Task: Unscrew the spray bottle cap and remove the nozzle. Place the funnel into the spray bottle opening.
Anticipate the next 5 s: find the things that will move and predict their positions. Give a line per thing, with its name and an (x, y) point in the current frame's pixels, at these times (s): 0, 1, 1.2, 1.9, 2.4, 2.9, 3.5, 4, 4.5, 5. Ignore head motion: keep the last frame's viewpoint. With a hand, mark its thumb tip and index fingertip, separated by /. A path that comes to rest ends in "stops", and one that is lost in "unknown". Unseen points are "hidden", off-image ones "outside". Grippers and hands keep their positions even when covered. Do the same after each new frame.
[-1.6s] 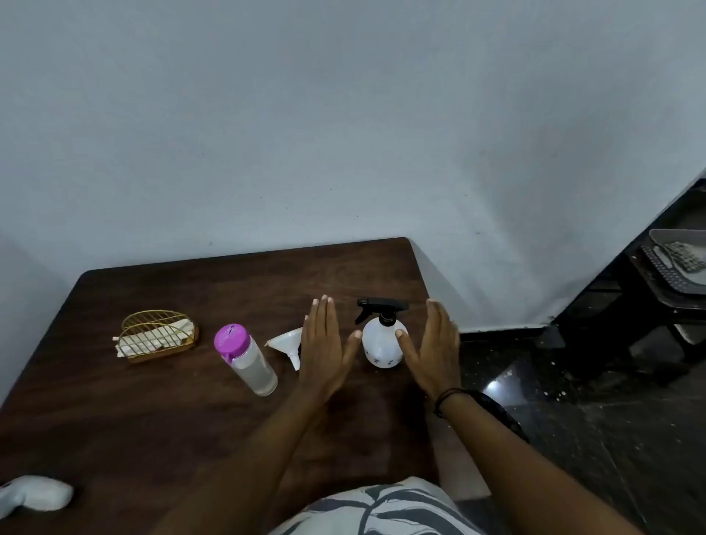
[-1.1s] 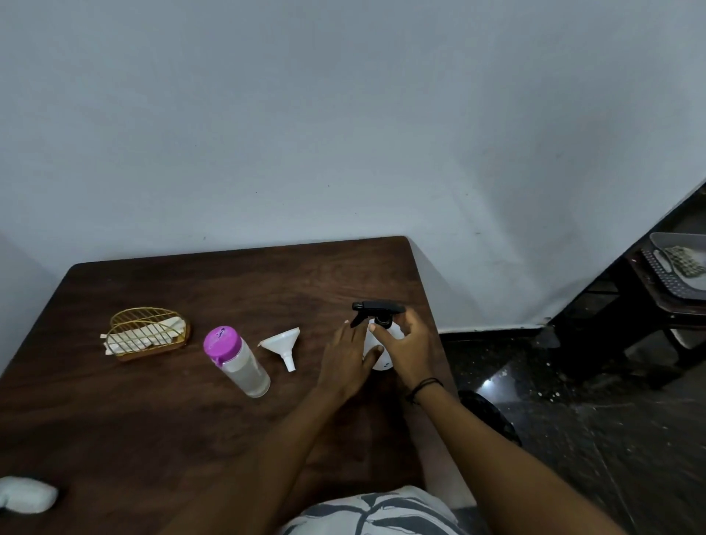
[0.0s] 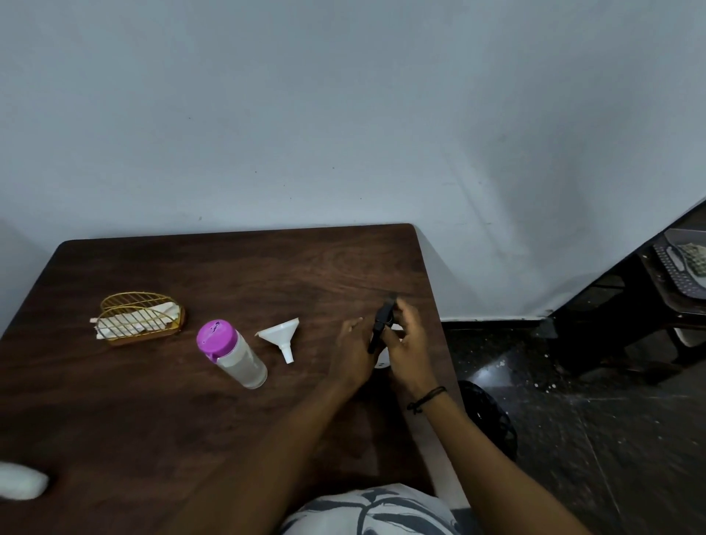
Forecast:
black spray nozzle with tube: (384, 320) (384, 318) (383, 317) (383, 317) (380, 306) (448, 241) (422, 307) (418, 316) stops
left hand: (376, 338)/(383, 330) (380, 334)/(375, 325) (376, 335)/(379, 325) (372, 336)/(379, 338) (375, 336)/(375, 335) (388, 335)/(372, 321) stops
right hand: (384, 326)/(387, 300) (396, 332)/(384, 307) (384, 327)/(384, 309) (375, 322)/(381, 309) (383, 319)/(388, 291) (433, 260)/(469, 234) (417, 322)/(434, 311) (414, 329)/(432, 316) (419, 314)/(434, 305) (389, 333)/(387, 337)

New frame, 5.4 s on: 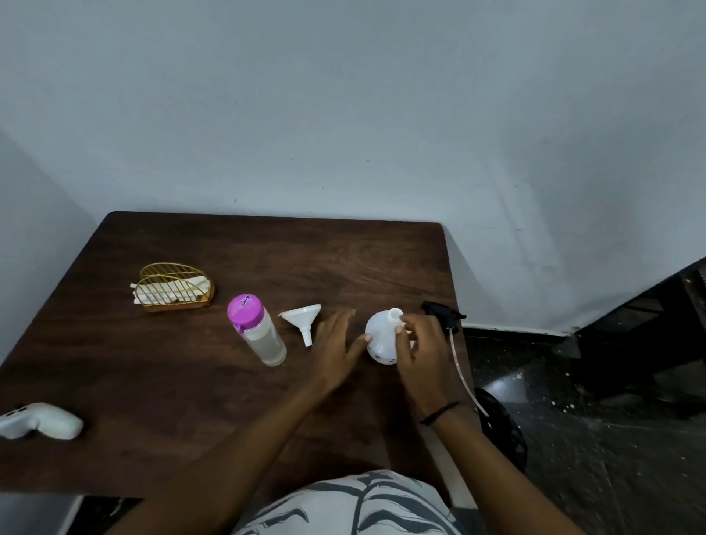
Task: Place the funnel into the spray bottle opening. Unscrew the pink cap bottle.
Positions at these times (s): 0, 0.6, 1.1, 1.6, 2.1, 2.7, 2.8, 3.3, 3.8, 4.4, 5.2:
white plastic funnel: (302, 320) (302, 320) (305, 313) (309, 309) (330, 260) (397, 271) (402, 277) (401, 292) (399, 299) (414, 299) (414, 299)
left hand: (368, 334)/(352, 311) (318, 329)/(290, 303) (319, 325)/(286, 304) (318, 319)/(292, 296) (300, 257)/(310, 260) (366, 267)/(375, 271) (371, 274)/(379, 281) (371, 288)/(376, 304) (366, 292)/(378, 305) (318, 270)/(318, 263) (254, 330)/(238, 296)
right hand: (402, 328)/(401, 323) (326, 309)/(323, 296) (327, 314)/(321, 296) (324, 297)/(322, 298) (339, 235)/(344, 238) (427, 272)/(417, 262) (434, 280)/(423, 268) (429, 297)/(420, 283) (430, 302)/(423, 290) (342, 272)/(339, 263) (247, 309)/(244, 301)

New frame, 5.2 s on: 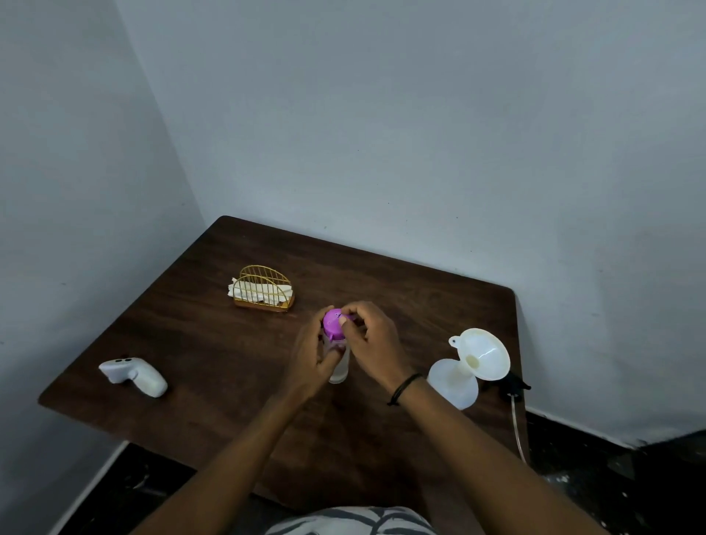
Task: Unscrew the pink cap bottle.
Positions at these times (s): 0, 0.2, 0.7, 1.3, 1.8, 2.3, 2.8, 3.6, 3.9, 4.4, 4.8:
pink bottle cap: (335, 323) (339, 322) (337, 319) (335, 323) (338, 322) (339, 323) (338, 323) (336, 322) (336, 322) (380, 315) (359, 364)
right hand: (342, 322)/(340, 314) (315, 339)/(339, 315) (328, 341)/(335, 285) (317, 339)/(330, 292) (323, 339)/(337, 297) (322, 344)/(341, 295) (317, 337)/(343, 290) (311, 339)/(337, 296) (317, 337)/(336, 297) (376, 309)/(375, 309) (364, 347)/(362, 358)

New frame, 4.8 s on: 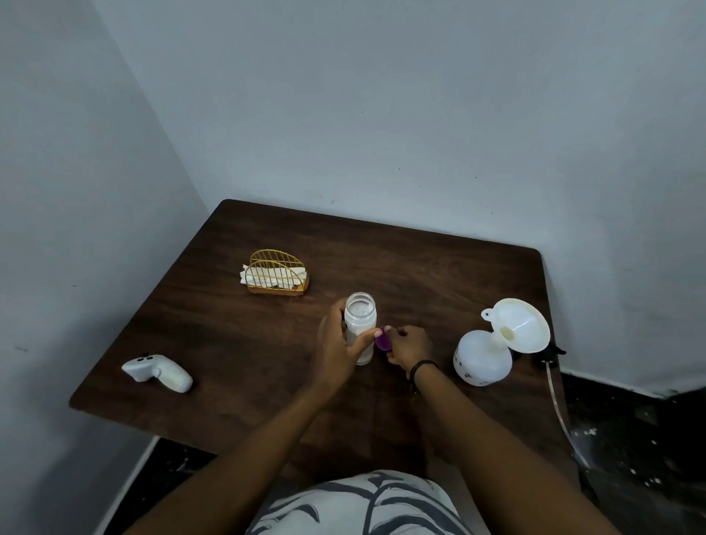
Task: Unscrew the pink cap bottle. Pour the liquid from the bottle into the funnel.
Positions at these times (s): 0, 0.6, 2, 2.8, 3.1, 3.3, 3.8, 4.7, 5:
tall clear bottle: (360, 327) (361, 323) (642, 306) (592, 364) (588, 365) (585, 362) (581, 360) stops
left hand: (379, 330)/(353, 298) (380, 322)/(358, 298) (489, 291)/(485, 294) (488, 306)/(472, 328) (486, 308)/(471, 330) (485, 308)/(472, 330) (485, 307)/(477, 331) stops
right hand: (388, 325)/(386, 337) (371, 337)/(373, 320) (612, 294)/(640, 264) (561, 371)/(575, 338) (560, 371)/(573, 336) (560, 370)/(573, 331) stops

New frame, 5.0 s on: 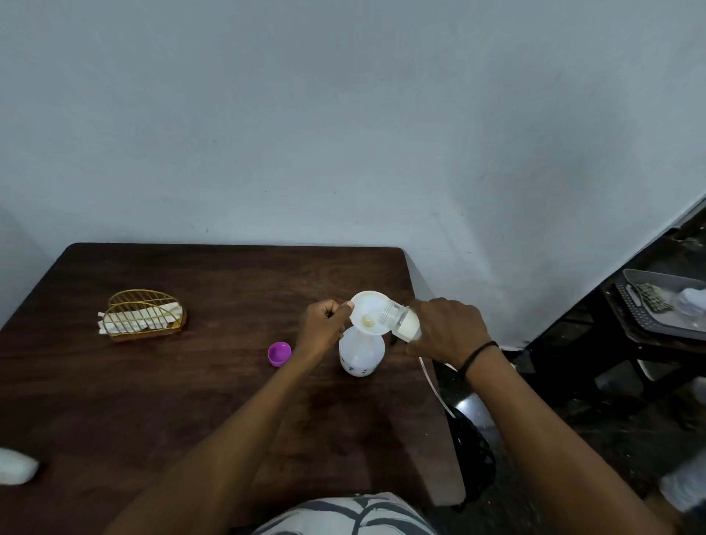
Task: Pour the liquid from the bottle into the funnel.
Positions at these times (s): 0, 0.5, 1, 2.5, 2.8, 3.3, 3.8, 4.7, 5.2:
tall clear bottle: (417, 329) (416, 328) (416, 328) (414, 327) (414, 327) (414, 325) (413, 322) (447, 300) (418, 312)
left hand: (349, 304)/(344, 325) (350, 303)/(346, 323) (351, 304)/(345, 325) (353, 304)/(345, 324) (352, 303)/(346, 323) (353, 304)/(346, 324) (352, 305)/(344, 324) (352, 303)/(341, 325) (333, 299)/(328, 326)
right hand: (406, 339)/(411, 306) (407, 338)/(409, 305) (404, 339)/(410, 307) (404, 337)/(411, 309) (403, 337)/(409, 306) (403, 333)/(409, 303) (403, 330)/(407, 300) (423, 309)/(414, 305) (413, 330)/(418, 305)

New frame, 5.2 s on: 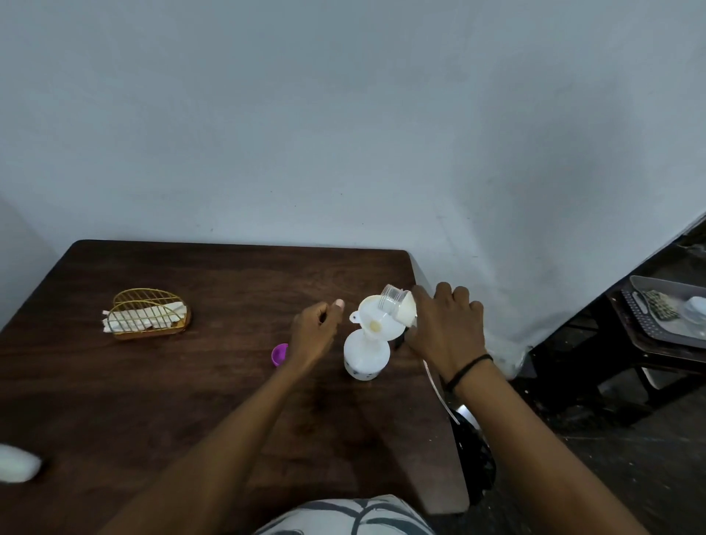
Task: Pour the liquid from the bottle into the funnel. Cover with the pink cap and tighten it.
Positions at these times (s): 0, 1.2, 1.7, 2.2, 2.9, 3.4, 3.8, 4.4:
pink bottle cap: (280, 354) (296, 257) (290, 243) (292, 257) (281, 256) (279, 259) (269, 275) (246, 301)
tall clear bottle: (425, 318) (337, 324) (302, 322) (295, 321) (290, 316) (280, 320) (273, 321) (254, 338)
left hand: (339, 302)/(333, 329) (299, 256)/(298, 248) (303, 249)/(299, 233) (303, 262)/(310, 243) (258, 247)/(266, 240) (252, 253)/(260, 251) (255, 266)/(263, 270) (260, 306)/(249, 290)
right hand: (420, 336)/(425, 310) (314, 301)/(330, 287) (283, 294)/(292, 275) (279, 299)/(291, 287) (279, 296)/(285, 279) (270, 298)/(281, 281) (264, 302)/(271, 291) (247, 328)/(252, 305)

